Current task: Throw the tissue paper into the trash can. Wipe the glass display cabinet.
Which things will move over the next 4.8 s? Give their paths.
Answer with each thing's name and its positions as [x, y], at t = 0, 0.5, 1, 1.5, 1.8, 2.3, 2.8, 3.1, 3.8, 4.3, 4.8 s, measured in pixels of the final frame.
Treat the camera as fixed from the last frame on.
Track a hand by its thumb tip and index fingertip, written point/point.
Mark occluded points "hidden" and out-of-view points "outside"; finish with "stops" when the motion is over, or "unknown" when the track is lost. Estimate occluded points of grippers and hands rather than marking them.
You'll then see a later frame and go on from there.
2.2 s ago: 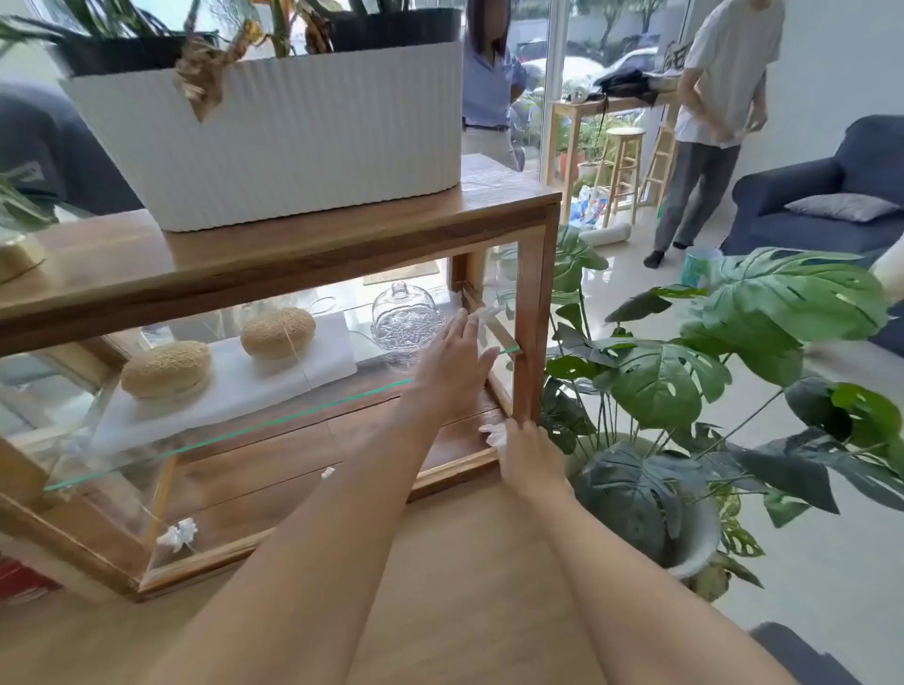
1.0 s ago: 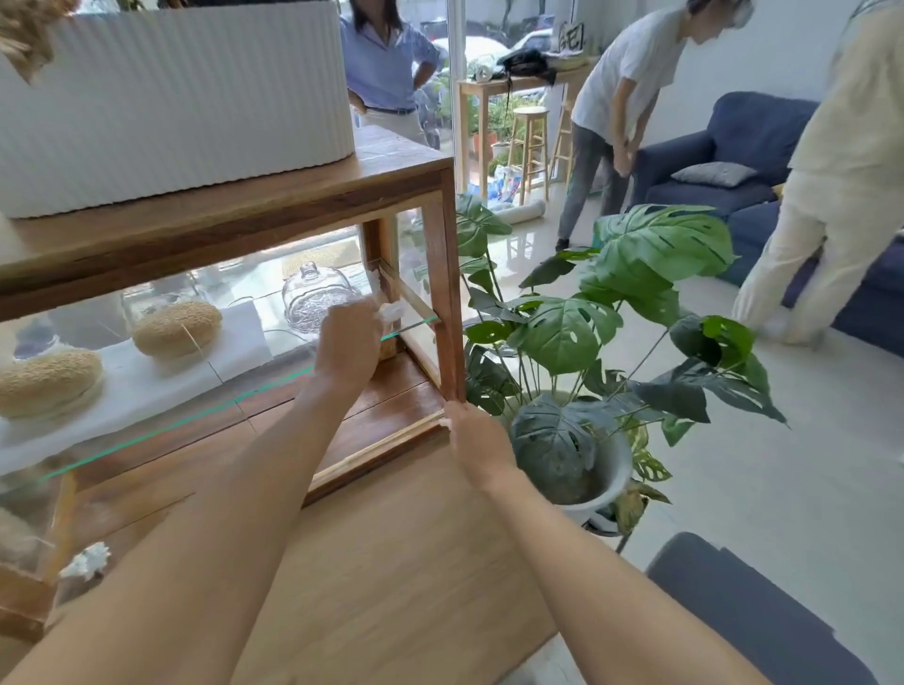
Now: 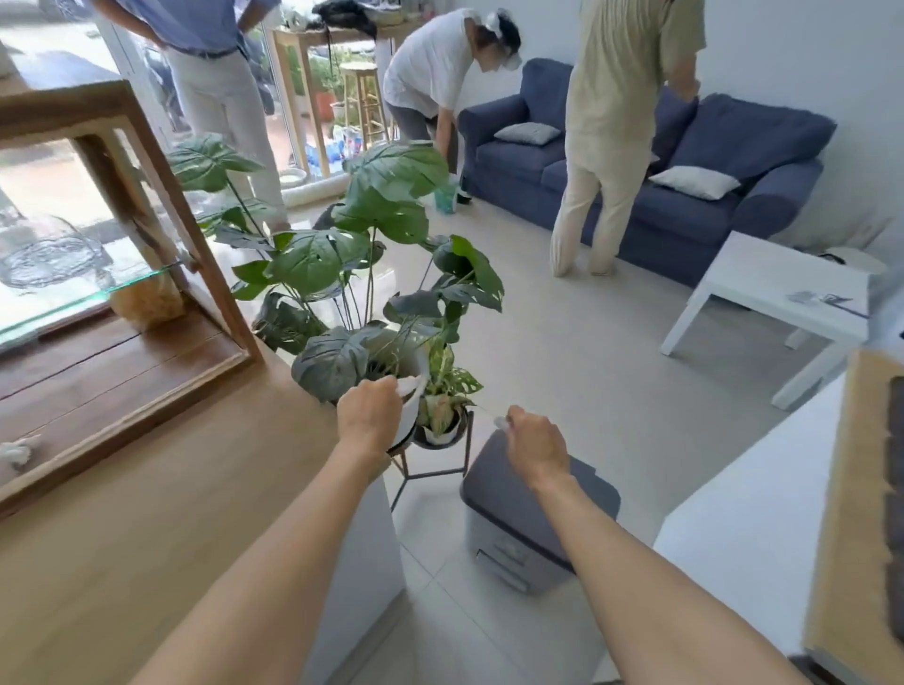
crumpled white tissue: [407, 384] [486, 379] [506, 380] [510, 408] [513, 421] [530, 439] [530, 448] hidden hidden hidden hidden
crumpled white tissue: [501, 422] [573, 426] [583, 423] [581, 453] [579, 463] [576, 472] [574, 478] hidden hidden hidden hidden
left hand: [383, 393]/[387, 403] [464, 378]/[465, 387] [485, 380]/[486, 385] [492, 407]/[491, 411] [497, 418]/[499, 418] [513, 434]/[512, 438] [537, 456]/[518, 432] [536, 453]/[514, 421] [524, 416]/[492, 374] [500, 381]/[469, 350] [339, 398]/[292, 374]
right hand: [513, 423]/[511, 426] [586, 426]/[587, 431] [599, 428]/[595, 428] [597, 456]/[593, 456] [594, 470]/[589, 468] [587, 475]/[585, 473] [564, 489]/[587, 467] [566, 486]/[590, 472] [569, 441]/[606, 428] [563, 390]/[592, 381] [412, 389]/[436, 361]

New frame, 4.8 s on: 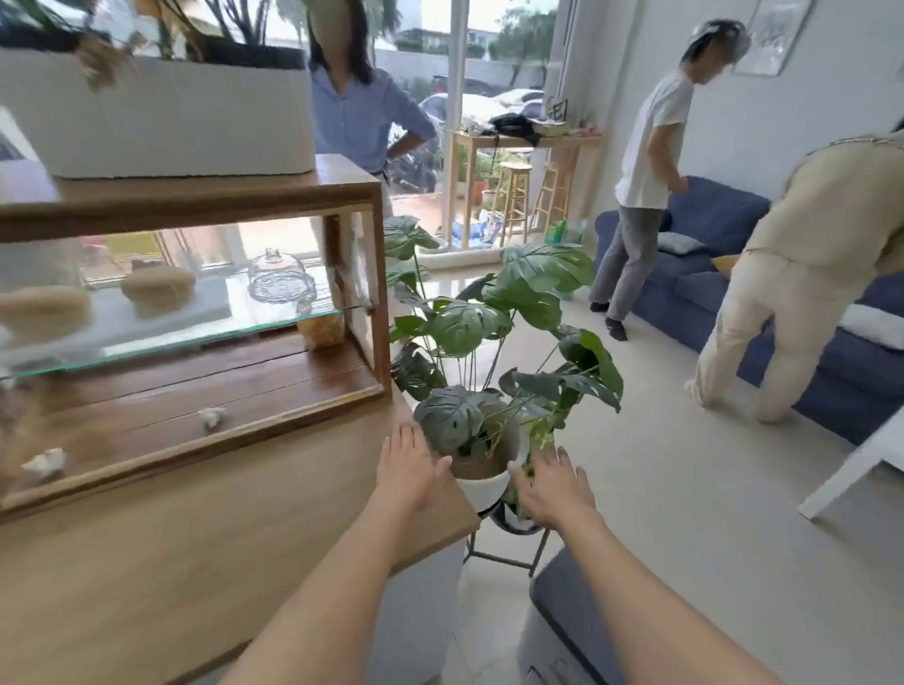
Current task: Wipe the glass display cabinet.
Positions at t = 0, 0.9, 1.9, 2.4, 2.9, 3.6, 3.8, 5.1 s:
sliding glass door panel: [85, 360] [85, 360] [85, 360] [47, 388] [64, 377] [201, 350] [231, 344] [268, 319]
sliding glass door panel: [106, 357] [106, 357] [106, 357] [115, 364] [157, 350] [287, 325] [293, 321] [280, 316]
left hand: [446, 450]/[412, 416] [117, 503]/[49, 481] [57, 425]/[3, 389] [80, 416]/[8, 388] [114, 405]/[42, 376] [236, 386]/[182, 352] [255, 380]/[207, 349] [118, 444]/[78, 420]
right hand: [513, 461]/[538, 441] [232, 439]/[264, 401] [183, 376]/[194, 327] [180, 371]/[188, 323] [212, 364]/[219, 317] [306, 347]/[318, 304] [321, 339]/[337, 299] [191, 438]/[205, 411]

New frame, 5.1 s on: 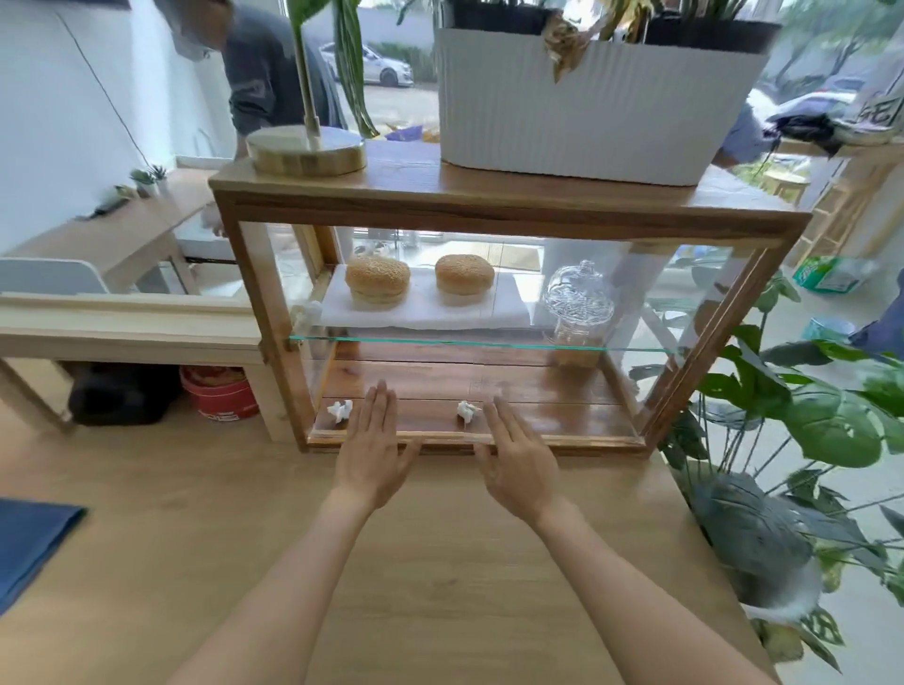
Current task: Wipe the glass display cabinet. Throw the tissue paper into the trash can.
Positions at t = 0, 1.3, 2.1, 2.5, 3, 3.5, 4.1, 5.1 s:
crumpled white tissue: [339, 411] [332, 404] [413, 443] [463, 467] [685, 588] [824, 671] outside outside
crumpled white tissue: [468, 411] hidden hidden [547, 487] [817, 678] outside outside outside
left hand: [424, 432]/[388, 390] [330, 414]/[344, 412] [343, 415]/[342, 425] [461, 456]/[450, 456] [673, 572]/[661, 576] outside outside outside
right hand: [481, 447]/[489, 418] [449, 413]/[446, 404] [450, 427]/[433, 419] [564, 487]/[556, 480] outside outside outside outside

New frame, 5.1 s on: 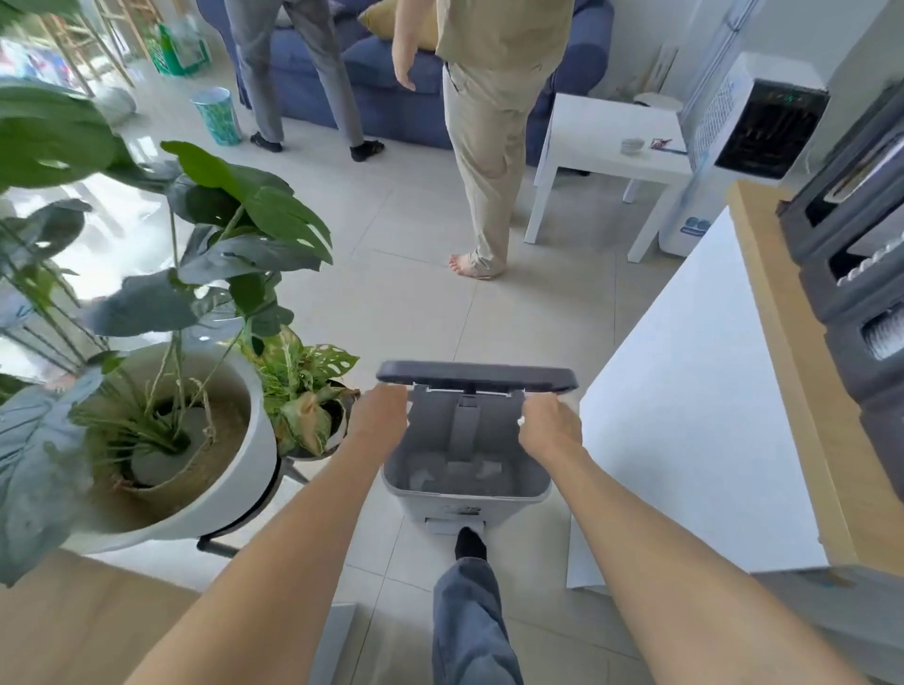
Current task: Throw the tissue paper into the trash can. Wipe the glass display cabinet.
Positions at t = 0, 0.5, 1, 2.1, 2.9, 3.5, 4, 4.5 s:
crumpled white tissue: [408, 410] [435, 426] hidden hidden hidden hidden hidden hidden
left hand: [393, 402]/[394, 401] [422, 425]/[421, 422] [432, 414]/[411, 408] [358, 387]/[314, 354] outside unknown
right hand: [537, 425]/[531, 418] [530, 432]/[526, 429] [507, 421]/[528, 419] [492, 347]/[525, 336] outside/[21, 476] unknown

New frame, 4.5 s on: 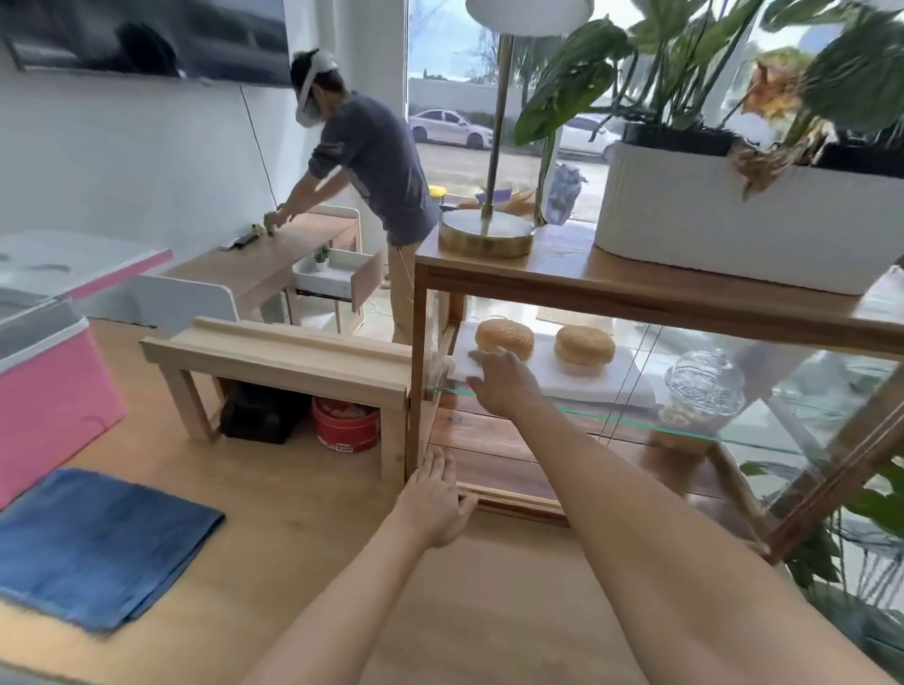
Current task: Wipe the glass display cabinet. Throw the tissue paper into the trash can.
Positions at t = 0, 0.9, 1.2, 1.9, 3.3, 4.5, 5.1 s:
crumpled white tissue: [444, 366] [456, 365] [450, 366] [537, 419] outside outside outside
left hand: [472, 489]/[447, 448] [461, 549]/[431, 505] [464, 550]/[433, 506] [494, 548]/[449, 504] outside outside outside
right hand: [470, 375]/[473, 357] [450, 376]/[438, 347] [449, 368]/[452, 372] [538, 418]/[539, 434] outside outside outside

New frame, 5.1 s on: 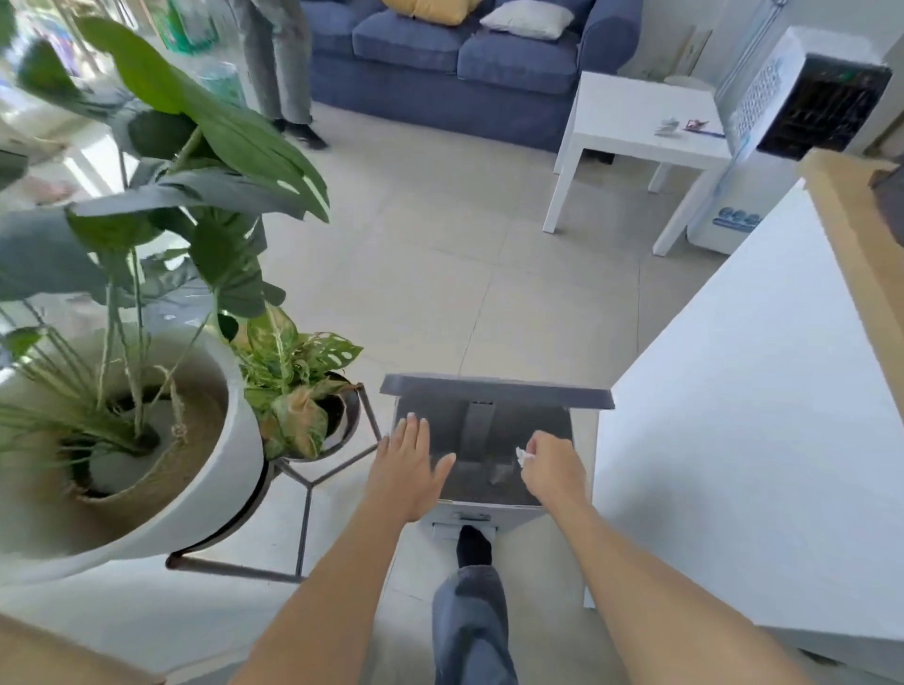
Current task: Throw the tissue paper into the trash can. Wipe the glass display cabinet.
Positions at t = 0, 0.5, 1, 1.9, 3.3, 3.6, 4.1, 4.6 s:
left hand: [449, 451]/[423, 413] [453, 449]/[428, 414] [430, 416]/[396, 370] [188, 517]/[135, 423] unknown
right hand: [531, 459]/[530, 451] [528, 458]/[562, 438] [566, 424]/[599, 416] [445, 422]/[503, 356] unknown

